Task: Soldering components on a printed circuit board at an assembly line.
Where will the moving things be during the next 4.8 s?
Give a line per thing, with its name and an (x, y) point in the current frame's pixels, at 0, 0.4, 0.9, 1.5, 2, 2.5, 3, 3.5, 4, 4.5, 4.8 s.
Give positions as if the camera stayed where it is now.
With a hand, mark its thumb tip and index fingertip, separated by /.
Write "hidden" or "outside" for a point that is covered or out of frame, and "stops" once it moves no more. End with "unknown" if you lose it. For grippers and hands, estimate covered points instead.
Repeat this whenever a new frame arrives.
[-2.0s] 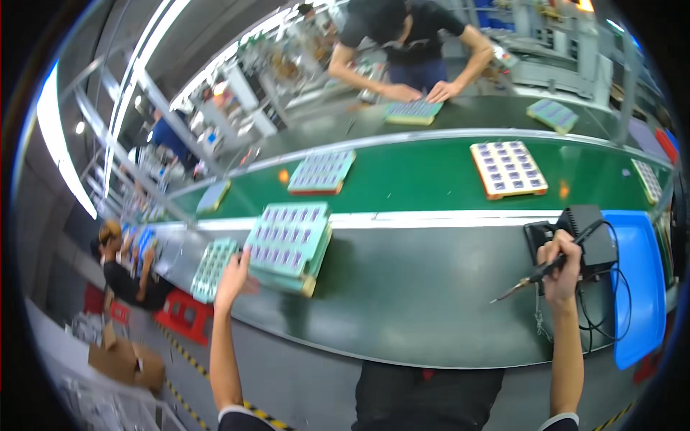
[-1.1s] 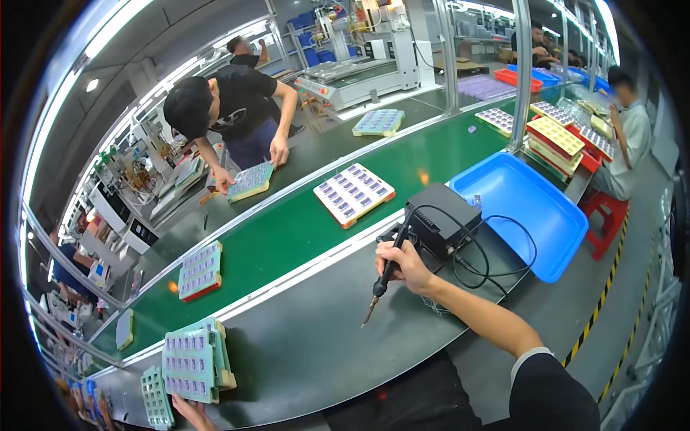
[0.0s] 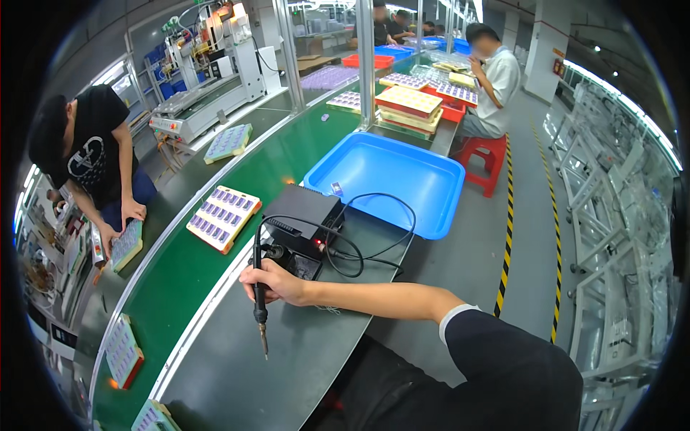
soldering iron: (259, 296) (269, 298) (277, 297) (277, 305) (275, 312) (270, 310) (269, 317) (265, 319) (262, 321) (247, 295) (239, 326)
green circuit board fixture tray: (151, 420) outside (237, 418) (246, 399) (261, 392) (261, 395) (266, 396) (260, 397) stops
left hand: (145, 421)/(147, 404) outside (185, 398)/(197, 393) (178, 364)/(184, 375) (198, 362)/(192, 351) (195, 364)/(192, 354) (203, 362)/(199, 350) (201, 366)/(198, 352) (197, 368)/(196, 355) (197, 365)/(196, 352) (196, 363)/(194, 351)
right hand: (244, 278)/(257, 297) (255, 274)/(264, 290) (249, 266)/(269, 278) (243, 272)/(262, 286) (239, 283)/(259, 295) (237, 281)/(256, 298) (236, 285)/(256, 301) (235, 286)/(254, 302) (232, 285)/(249, 301) (232, 267)/(241, 285) (229, 307)/(237, 312)

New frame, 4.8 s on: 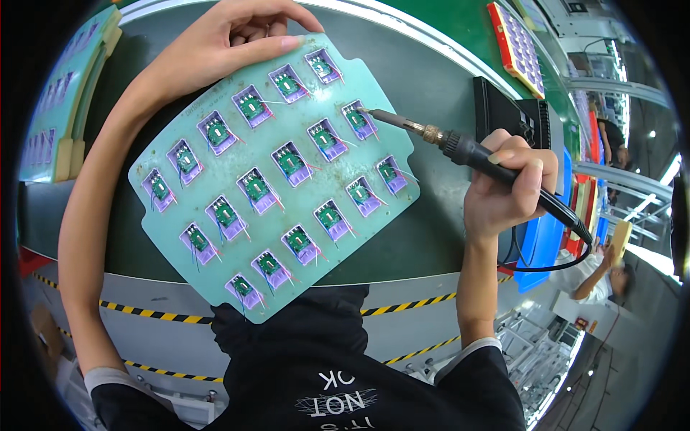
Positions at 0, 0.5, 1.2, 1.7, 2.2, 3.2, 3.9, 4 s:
soldering iron: (474, 155) (461, 150) (454, 149) (496, 153) (520, 144) (492, 196) (482, 196) (483, 195)
green circuit board fixture tray: (275, 179) (273, 176) (268, 174) (269, 176) (259, 169) (258, 169) (266, 170) (265, 169)
left hand: (297, 42)/(311, 28) (296, 40)/(311, 26) (285, 45)/(303, 30) (287, 49)/(306, 35) (282, 43)/(301, 31) (290, 34)/(301, 24) (296, 36)/(304, 24) (298, 36)/(306, 24)
right hand: (538, 164)/(509, 160) (525, 158)/(498, 154) (512, 157)/(491, 152) (559, 163)/(533, 161) (582, 157)/(552, 154) (570, 206)/(532, 208) (555, 206)/(519, 210) (558, 204)/(521, 207)

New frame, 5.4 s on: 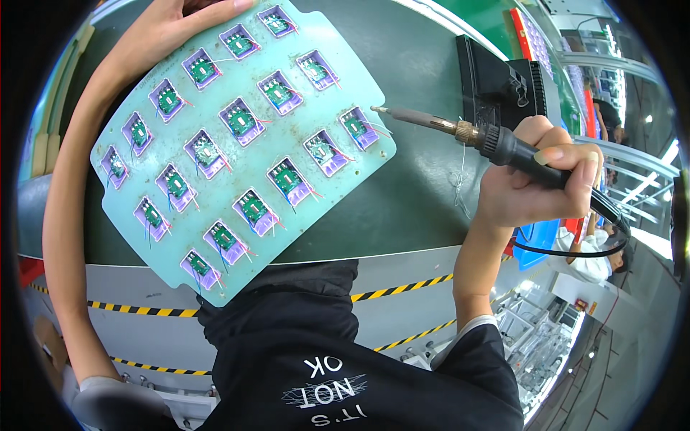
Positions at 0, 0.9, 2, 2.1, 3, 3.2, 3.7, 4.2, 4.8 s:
soldering iron: (505, 148) (460, 170) (495, 158) (500, 159) (502, 156) (508, 142) (512, 130) (521, 127) (523, 131)
green circuit board fixture tray: (233, 145) (236, 142) (240, 139) (241, 140) (252, 136) (253, 131) (257, 135) (252, 142) (256, 146)
left hand: (254, 4)/outside outside (263, 3)/outside (262, 1)/outside outside outside outside outside outside
right hand: (595, 166)/(550, 160) (472, 188)/(506, 168) (590, 171)/(543, 166) (591, 174)/(544, 169) (599, 187)/(552, 173) (601, 173)/(554, 158) (600, 155)/(558, 146) (600, 146)/(564, 145) (596, 139)/(565, 145)

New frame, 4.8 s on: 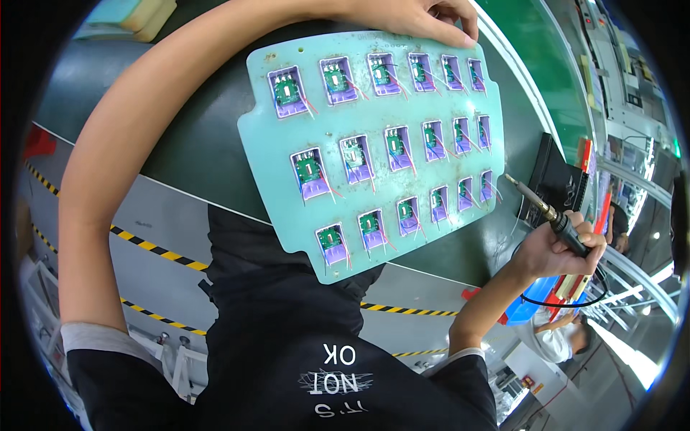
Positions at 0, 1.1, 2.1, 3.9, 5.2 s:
soldering iron: (561, 223) (560, 214) (519, 231) (395, 262) (395, 258)
green circuit board fixture tray: (385, 151) (381, 153) (398, 146) (388, 138) (381, 137)
left hand: (471, 44)/(461, 36) (469, 41)/(457, 31) (455, 24)/(458, 28) outside outside
right hand: (604, 247)/(584, 244) (602, 237)/(580, 235) (619, 288)/(575, 266) (500, 369)/(440, 292) (496, 363)/(443, 292)

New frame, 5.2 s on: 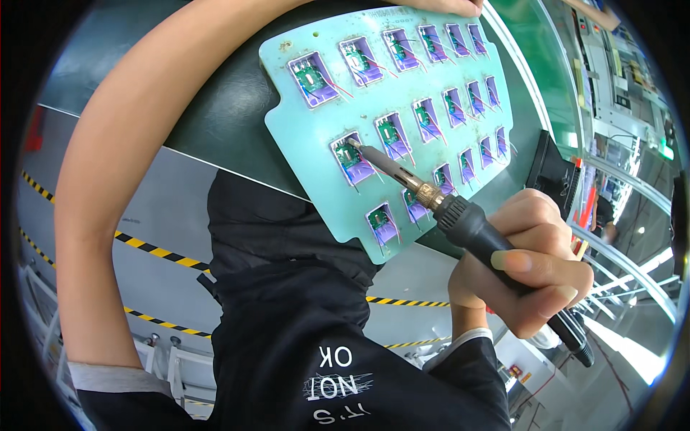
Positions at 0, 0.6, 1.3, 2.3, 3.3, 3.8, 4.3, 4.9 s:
soldering iron: (470, 228) (505, 230) (576, 209) (565, 202) (564, 189) (569, 187) (564, 183) (562, 190)
green circuit board fixture tray: (410, 127) (406, 128) (378, 127) (401, 128) (407, 137) (408, 134) (413, 126) (392, 129)
left hand: (474, 9)/(461, 6) (472, 10)/(460, 7) (475, 8)/(466, 5) (484, 11)/(474, 15) (474, 9)/(461, 10) (473, 6)/(460, 6) (478, 6)/(465, 5) (482, 8)/(470, 7)
right hand: (560, 306)/(511, 255) (588, 303)/(550, 264) (608, 233)/(594, 232) (595, 207)/(582, 212) (594, 186)/(580, 196) (594, 184)/(581, 194) (594, 179)/(579, 188) (587, 174)/(576, 186)

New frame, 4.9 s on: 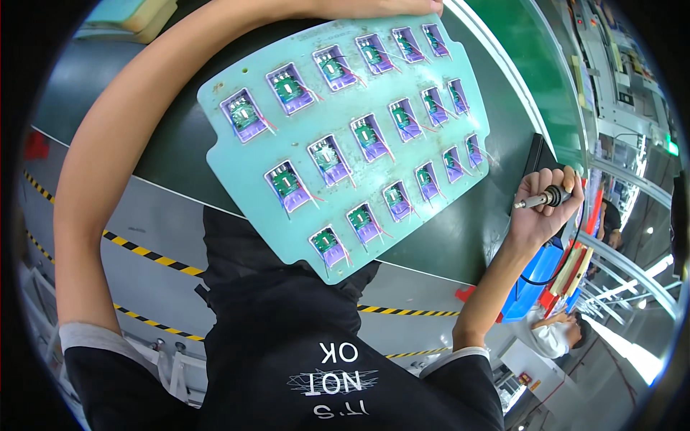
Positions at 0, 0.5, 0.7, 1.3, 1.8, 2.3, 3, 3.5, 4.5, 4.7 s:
soldering iron: (553, 196) (548, 197) (547, 197) (547, 189) (548, 188) (547, 192) (532, 195) stops
left hand: (437, 6)/(430, 7) (441, 8)/(431, 10) (446, 10)/(436, 12) (440, 6)/(437, 6) (441, 7)/(439, 7) (450, 14)/(440, 14) (447, 15)/(438, 18) (444, 12)/(438, 14) (432, 18)/(423, 22) (431, 17)/(419, 21)
right hand: (580, 177)/(568, 192) (576, 175)/(565, 189) (575, 175)/(564, 190) (572, 167)/(562, 183) (573, 169)/(563, 184) (571, 170)/(562, 185) (559, 167)/(550, 181) stops

